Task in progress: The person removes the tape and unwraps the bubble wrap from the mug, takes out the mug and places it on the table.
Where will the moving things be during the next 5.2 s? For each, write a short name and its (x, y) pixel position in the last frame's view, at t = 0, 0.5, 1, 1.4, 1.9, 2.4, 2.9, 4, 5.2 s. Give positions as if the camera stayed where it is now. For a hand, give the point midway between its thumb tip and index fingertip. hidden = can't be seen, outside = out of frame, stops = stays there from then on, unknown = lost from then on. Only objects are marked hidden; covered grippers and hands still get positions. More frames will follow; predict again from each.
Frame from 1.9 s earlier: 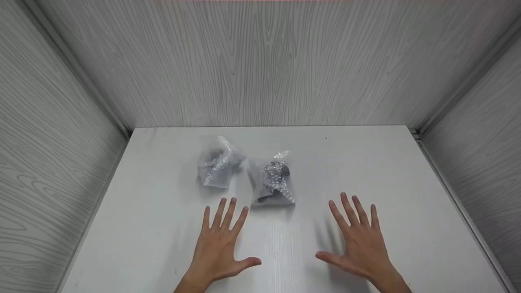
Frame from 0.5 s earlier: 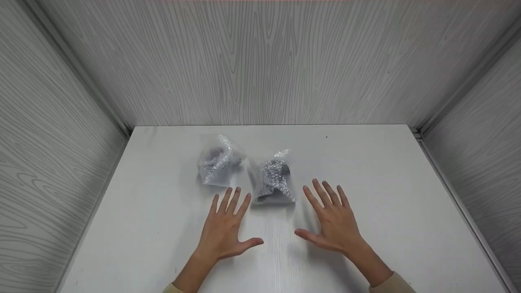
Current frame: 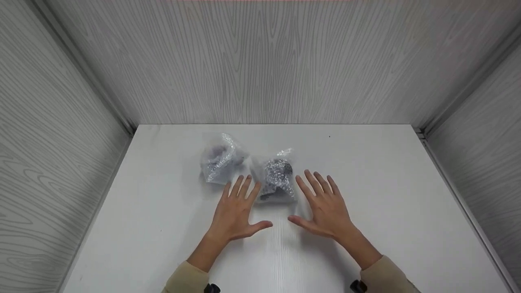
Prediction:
dark mug: (277, 177) (277, 177) (277, 177) (277, 177) (277, 177) (277, 177) (278, 178) (285, 182) (292, 189)
bubble wrap sheet: (275, 178) (275, 178) (275, 178) (276, 177) (276, 176) (276, 176) (277, 177) (283, 181) (290, 187)
left hand: (262, 198) (267, 189) (266, 183) (266, 180) (266, 180) (266, 181) (267, 182) (274, 186) (281, 193)
right hand: (289, 192) (284, 185) (282, 180) (279, 179) (279, 178) (279, 178) (280, 179) (288, 184) (296, 190)

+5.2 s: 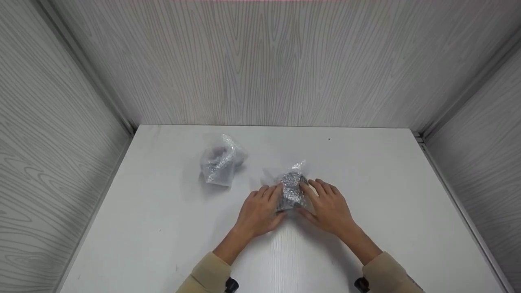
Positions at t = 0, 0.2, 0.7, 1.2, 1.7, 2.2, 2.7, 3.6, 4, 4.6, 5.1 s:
dark mug: (291, 190) (292, 191) (295, 194) (296, 197) (297, 199) stops
bubble wrap sheet: (290, 188) (290, 189) (293, 192) (294, 195) (296, 198) (296, 201) stops
left hand: (280, 194) (281, 196) (283, 199) (285, 203) (288, 207) (289, 210) (290, 211) (283, 209) (280, 204) stops
right hand: (295, 192) (296, 193) (298, 196) (301, 199) (303, 201) (305, 202) (305, 202) (304, 205) (300, 205) (296, 204) (295, 204)

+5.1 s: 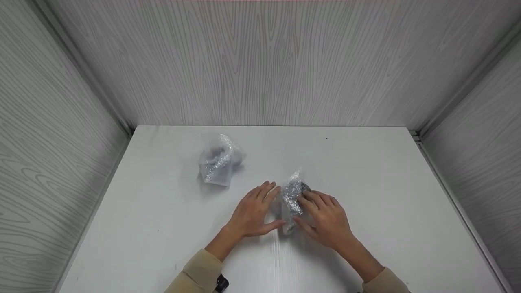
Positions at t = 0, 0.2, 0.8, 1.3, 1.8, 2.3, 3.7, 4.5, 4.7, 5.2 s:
left hand: (279, 200) (279, 201) (280, 204) (280, 208) (282, 212) (284, 217) (289, 218) (287, 204) stops
right hand: (293, 203) (294, 204) (297, 203) (303, 200) (307, 197) (309, 194) (313, 187) (321, 202) (321, 205) (313, 206)

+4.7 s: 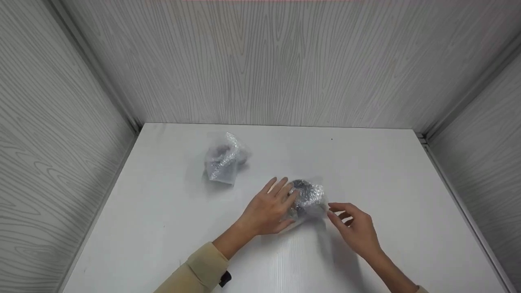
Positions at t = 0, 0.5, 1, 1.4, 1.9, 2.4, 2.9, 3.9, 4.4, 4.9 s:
right hand: (324, 206) (317, 206) (315, 203) (314, 201) (310, 203) (307, 205) (305, 206) stops

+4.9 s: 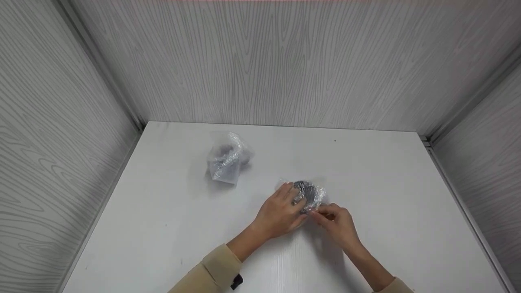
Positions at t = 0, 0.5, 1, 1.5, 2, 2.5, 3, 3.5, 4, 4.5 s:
right hand: (307, 209) (308, 209) (310, 207) (313, 205) (314, 202) (315, 199) (316, 194) (316, 190) (316, 184) (316, 178)

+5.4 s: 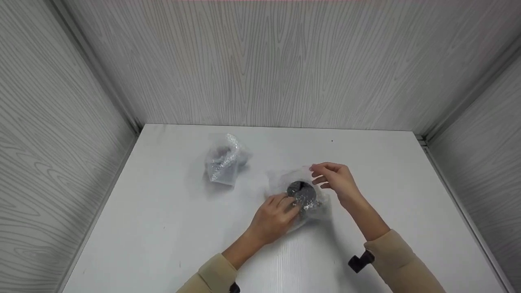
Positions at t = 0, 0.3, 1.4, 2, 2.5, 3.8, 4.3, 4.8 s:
right hand: (308, 165) (306, 161) (298, 150) (296, 147) (298, 143) (308, 172) (308, 183) (306, 191)

